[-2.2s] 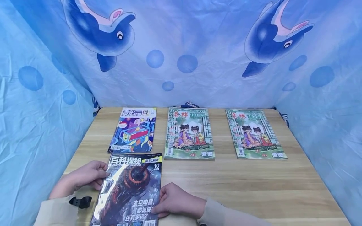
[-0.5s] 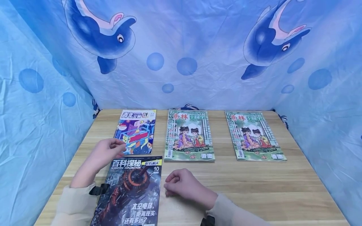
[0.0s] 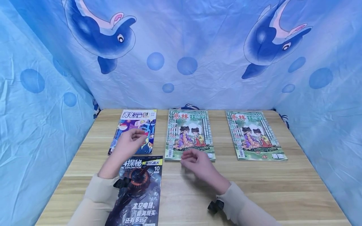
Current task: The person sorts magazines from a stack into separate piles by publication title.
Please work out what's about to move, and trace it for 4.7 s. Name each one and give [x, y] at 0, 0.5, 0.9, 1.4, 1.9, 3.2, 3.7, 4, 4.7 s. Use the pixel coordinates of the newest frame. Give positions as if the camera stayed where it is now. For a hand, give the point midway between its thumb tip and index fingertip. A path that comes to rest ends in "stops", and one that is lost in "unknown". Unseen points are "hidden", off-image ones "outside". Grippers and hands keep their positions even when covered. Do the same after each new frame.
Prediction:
left hand: [141, 134] [155, 127] [164, 127] [166, 129] [164, 129] [165, 128] [165, 129] [166, 130] [168, 129]
right hand: [178, 159] [196, 137] [209, 128] [213, 130] [213, 130] [210, 130] [208, 131] stops

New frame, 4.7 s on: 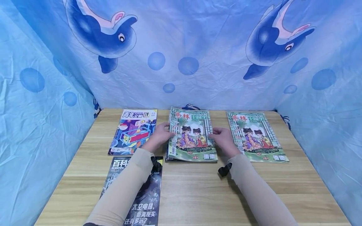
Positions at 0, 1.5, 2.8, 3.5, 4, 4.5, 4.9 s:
green illustrated magazine: [192, 134] [203, 130] [234, 130] [254, 131] [260, 133] stops
left hand: [169, 129] [178, 126] [209, 124] [229, 127] [238, 131] [237, 135] [237, 141]
right hand: [208, 132] [220, 134] [248, 130] [265, 130] [275, 131] stops

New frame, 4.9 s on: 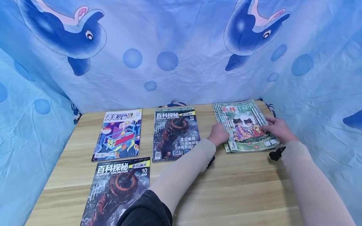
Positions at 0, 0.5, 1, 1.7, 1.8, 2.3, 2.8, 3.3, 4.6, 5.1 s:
left hand: [224, 134] [223, 134] [220, 127] [195, 118] [190, 119] [166, 125] [145, 129] [144, 132] [149, 121] [150, 118]
right hand: [261, 122] [262, 123] [260, 114] [239, 109] [235, 110] [216, 119] [212, 123] [208, 127] [202, 138] [200, 142]

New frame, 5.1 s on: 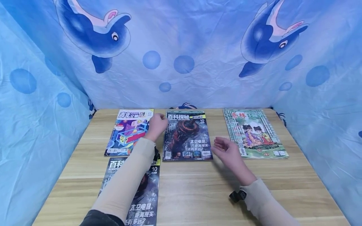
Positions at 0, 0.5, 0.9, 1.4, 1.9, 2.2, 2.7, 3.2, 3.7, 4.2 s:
left hand: [162, 118] [164, 120] [163, 120] [163, 120] [163, 119] [163, 119] [168, 122] [169, 120] [171, 120] [168, 123]
right hand: [211, 144] [211, 146] [209, 145] [206, 144] [206, 145] [206, 145] [206, 145] [209, 145] [209, 148] [207, 151]

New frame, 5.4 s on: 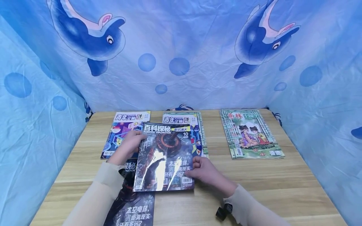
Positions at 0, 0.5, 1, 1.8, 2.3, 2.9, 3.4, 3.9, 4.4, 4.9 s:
dark science magazine: [165, 156] [154, 170] [144, 183] [135, 194] [134, 197] [134, 196] [133, 197] [136, 199] stops
left hand: [143, 137] [132, 149] [122, 159] [111, 178] [107, 182] [106, 182] [107, 173] [124, 153] [146, 135] [157, 131]
right hand: [185, 173] [172, 186] [162, 195] [157, 216] [155, 222] [158, 223] [162, 210] [174, 175] [192, 142] [204, 132]

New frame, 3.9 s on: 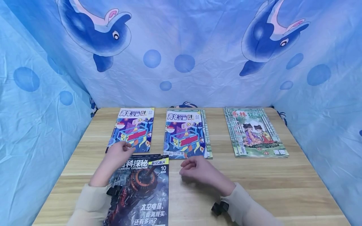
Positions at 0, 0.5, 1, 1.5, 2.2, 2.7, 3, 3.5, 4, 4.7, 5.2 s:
left hand: [128, 149] [150, 132] [162, 128] [160, 129] [161, 129] [161, 129] [164, 132] [165, 132] [165, 131] [167, 127] [168, 123]
right hand: [177, 171] [196, 140] [208, 130] [210, 131] [206, 132] [201, 131] stops

